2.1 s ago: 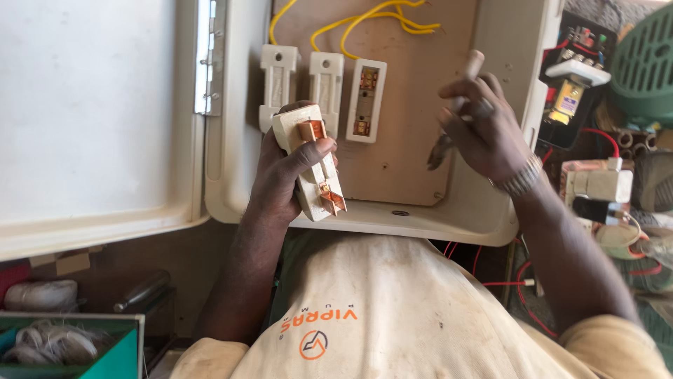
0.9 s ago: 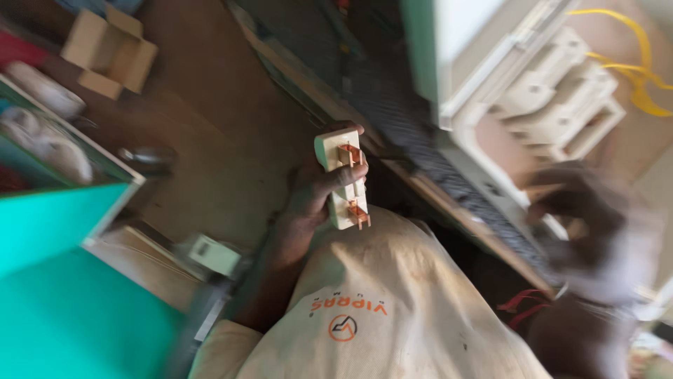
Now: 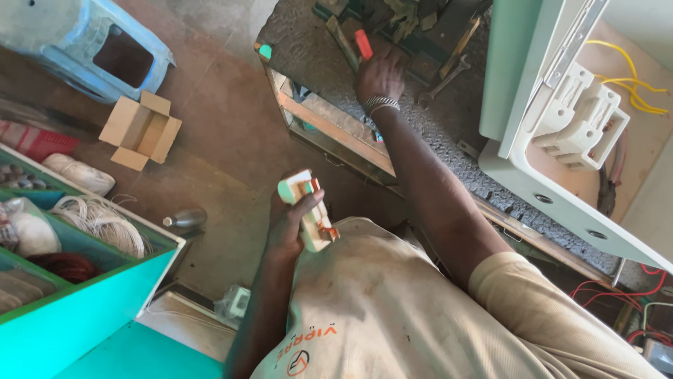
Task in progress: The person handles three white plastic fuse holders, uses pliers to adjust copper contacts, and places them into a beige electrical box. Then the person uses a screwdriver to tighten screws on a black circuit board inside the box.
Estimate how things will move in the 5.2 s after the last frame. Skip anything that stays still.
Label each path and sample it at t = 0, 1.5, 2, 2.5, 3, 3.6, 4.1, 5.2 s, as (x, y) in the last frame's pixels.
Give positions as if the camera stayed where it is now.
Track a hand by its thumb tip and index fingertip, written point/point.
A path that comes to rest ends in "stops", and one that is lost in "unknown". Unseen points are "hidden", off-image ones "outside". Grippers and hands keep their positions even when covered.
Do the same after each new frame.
white fuse carrier with copper contacts: (309, 211) outside (659, 181) stops
red-handled screwdriver: (363, 44) outside outside outside outside outside outside outside
left hand: (319, 197)/(309, 175) outside outside/(662, 139) outside outside/(671, 145) outside outside outside
right hand: (361, 59)/(384, 50) outside outside outside outside outside outside outside

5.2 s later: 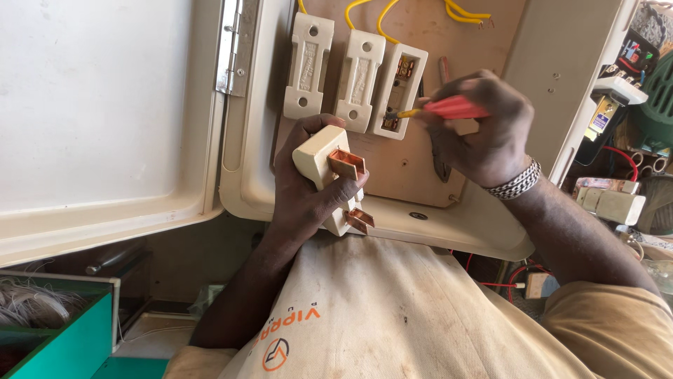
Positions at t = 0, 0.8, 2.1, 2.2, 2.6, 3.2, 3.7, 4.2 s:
white fuse carrier with copper contacts: (332, 180) (331, 180) (334, 177) (340, 176) (339, 173) (342, 189) (333, 188) (331, 165)
pliers with pink and dark handles: (442, 142) (442, 142) (442, 142) (442, 142) (442, 142) (442, 142) (443, 135) (549, 76)
red-handled screwdriver: (436, 109) (428, 100) (623, 132) (578, 132) hidden hidden hidden hidden
left hand: (361, 173)/(341, 128) (363, 174)/(341, 128) (355, 172)/(341, 123) (359, 170)/(346, 121) (362, 164)/(350, 119) (312, 156)/(359, 118) (298, 146)/(343, 125) (302, 128)/(333, 93)
right hand: (419, 109)/(439, 91) (410, 107)/(446, 65) (591, 150)/(616, 147) (567, 153)/(595, 120) (519, 143)/(524, 139) (549, 146)/(571, 120) (424, 130)/(450, 92) (570, 85)/(594, 55)

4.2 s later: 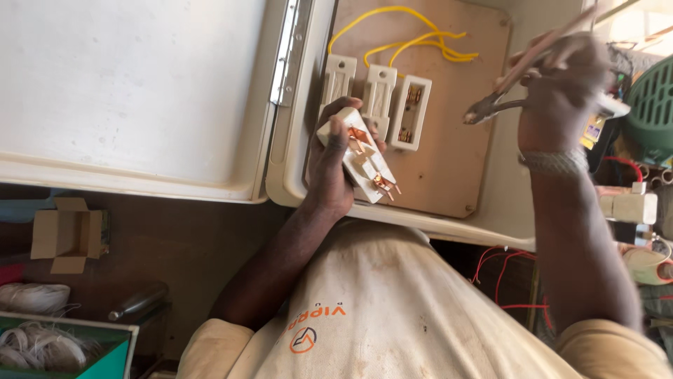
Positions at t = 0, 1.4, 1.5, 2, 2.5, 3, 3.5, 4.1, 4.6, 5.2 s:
white fuse carrier with copper contacts: (357, 155) (411, 136) (415, 137) (413, 130) (407, 141) (402, 143) (403, 147) (388, 124) (388, 124) (401, 129)
pliers with pink and dark handles: (520, 82) (573, 146) (583, 149) (598, 146) (578, 152) (552, 148) (558, 156) (564, 145) stops
left hand: (337, 122)/(356, 103) (431, 194)/(395, 108) (433, 197)/(393, 105) (427, 185)/(390, 95) (437, 172)/(406, 107) (431, 191)/(409, 114) (428, 199)/(416, 119) (405, 179)/(378, 91) (407, 181)/(380, 89) (426, 191)/(398, 93)
right hand: (538, 86)/(548, 60) outside outside outside outside outside outside outside outside outside

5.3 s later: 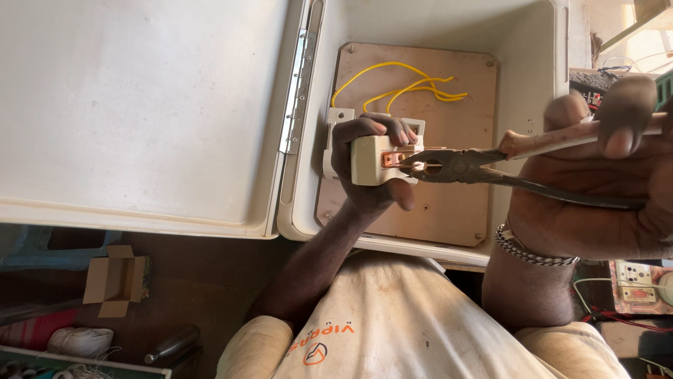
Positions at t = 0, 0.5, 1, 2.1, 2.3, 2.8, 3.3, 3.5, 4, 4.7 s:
white fuse carrier with copper contacts: (382, 160) (390, 140) (384, 134) (363, 126) (381, 124) (380, 125) (397, 131) (398, 119) (409, 150) (380, 136)
pliers with pink and dark handles: (506, 165) (506, 117) (479, 115) outside (581, 226) hidden hidden hidden hidden hidden
left hand: (408, 212)/(377, 130) (390, 116)/(395, 105) (353, 88)/(371, 90) (324, 80)/(344, 81) (359, 98)/(366, 91) (373, 103)/(370, 94) (382, 84)/(382, 75) (386, 77)/(389, 61) (336, 209)/(334, 166) (339, 238)/(347, 209)
right hand: outside/(638, 163) outside/(665, 71) (608, 105)/outside outside (596, 163)/(620, 145) (538, 164)/(528, 157) (460, 162)/(468, 122) (394, 161)/(425, 90) (420, 156)/(434, 115) (394, 145)/(406, 105)

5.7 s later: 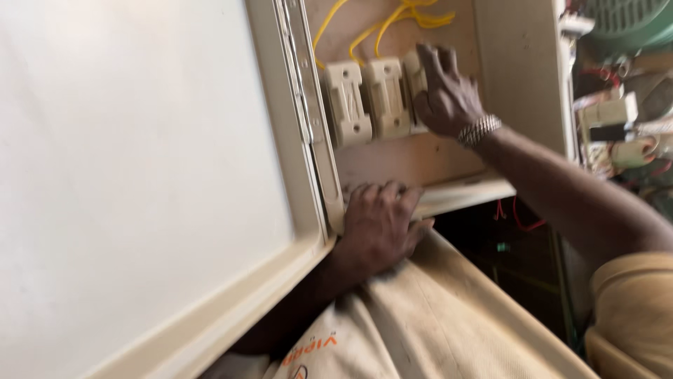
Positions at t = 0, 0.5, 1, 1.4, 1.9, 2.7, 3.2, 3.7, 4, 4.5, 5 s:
white fuse carrier with copper contacts: (416, 86) (419, 80) (414, 87) (420, 99) (434, 98) (445, 84) stops
black starter circuit unit: (573, 29) (573, 29) (573, 29) (573, 29) (573, 29) (566, 34) (548, 36) (611, 14) outside (528, 112) (505, 100)
left hand: (428, 218)/(414, 182) (437, 222)/(411, 195) (447, 218)/(414, 203) (461, 212)/(420, 197) (469, 199)/(430, 187) (532, 159)/(513, 128) (490, 89)/(484, 57) (506, 88)/(505, 51) (598, 88)/(584, 43) (484, 144)/(467, 140) (467, 142)/(455, 130)
right hand: (428, 88)/(427, 35) (430, 86)/(429, 38) (421, 87)/(418, 44) (403, 50)/(410, 58) (431, 80)/(431, 56) (578, 51)/(588, 40) (569, 49)/(573, 35) (656, 14)/(656, 3) outside (553, 109)/(563, 77) (552, 118)/(556, 73)

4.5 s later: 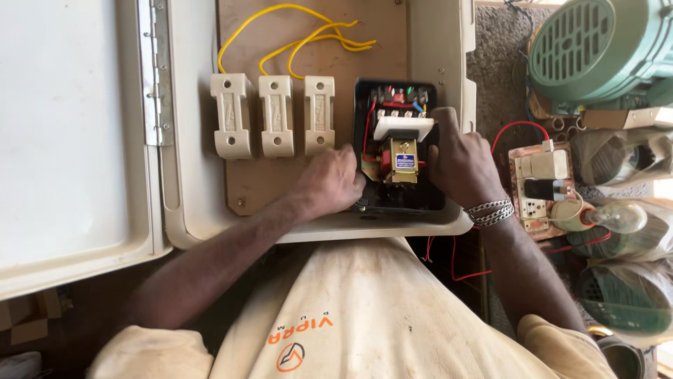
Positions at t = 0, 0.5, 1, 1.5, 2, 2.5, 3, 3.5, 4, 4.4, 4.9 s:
black starter circuit unit: (397, 145) (385, 129) (372, 125) (376, 119) (378, 117) (381, 109) (412, 106) stops
small screw: hidden hidden hidden hidden hidden hidden (427, 158) (421, 146) (374, 107) stops
left hand: (357, 173)/(344, 166) (357, 168)/(349, 152) (345, 167)/(335, 131) (359, 157)/(335, 139) (358, 190)/(353, 157) (356, 181)/(349, 161) (405, 139)/(423, 143) (404, 142)/(409, 141) (362, 105)/(364, 104) stops
right hand: (432, 146)/(438, 110) (429, 155)/(435, 105) (598, 151)/(601, 139) (483, 153)/(484, 150) (492, 156)/(494, 152) (487, 151)/(489, 149) (449, 167)/(455, 158) (438, 143)/(451, 138) (447, 128)/(451, 120) (446, 120)/(445, 119) (450, 118)/(452, 107)

